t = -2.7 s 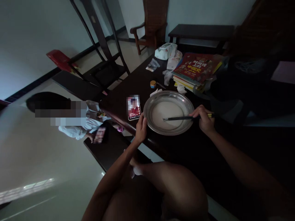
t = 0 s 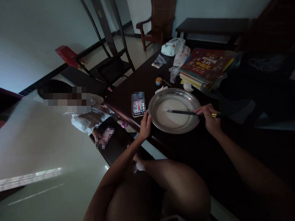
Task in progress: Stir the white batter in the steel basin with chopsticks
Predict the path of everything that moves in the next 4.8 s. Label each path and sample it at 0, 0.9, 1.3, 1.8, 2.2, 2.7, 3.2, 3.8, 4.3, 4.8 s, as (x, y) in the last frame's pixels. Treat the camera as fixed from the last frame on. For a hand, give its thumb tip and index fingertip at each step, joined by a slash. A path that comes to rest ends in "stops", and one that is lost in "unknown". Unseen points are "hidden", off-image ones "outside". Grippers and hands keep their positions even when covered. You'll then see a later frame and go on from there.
right hand: (205, 108)/(197, 116) (205, 108)/(197, 116) (209, 107)/(200, 115) (205, 108)/(198, 116) (209, 106)/(200, 115) (206, 107)/(198, 115) (211, 106)/(202, 116) (209, 106)/(200, 115) (205, 107)/(198, 115) (210, 106)/(201, 116)

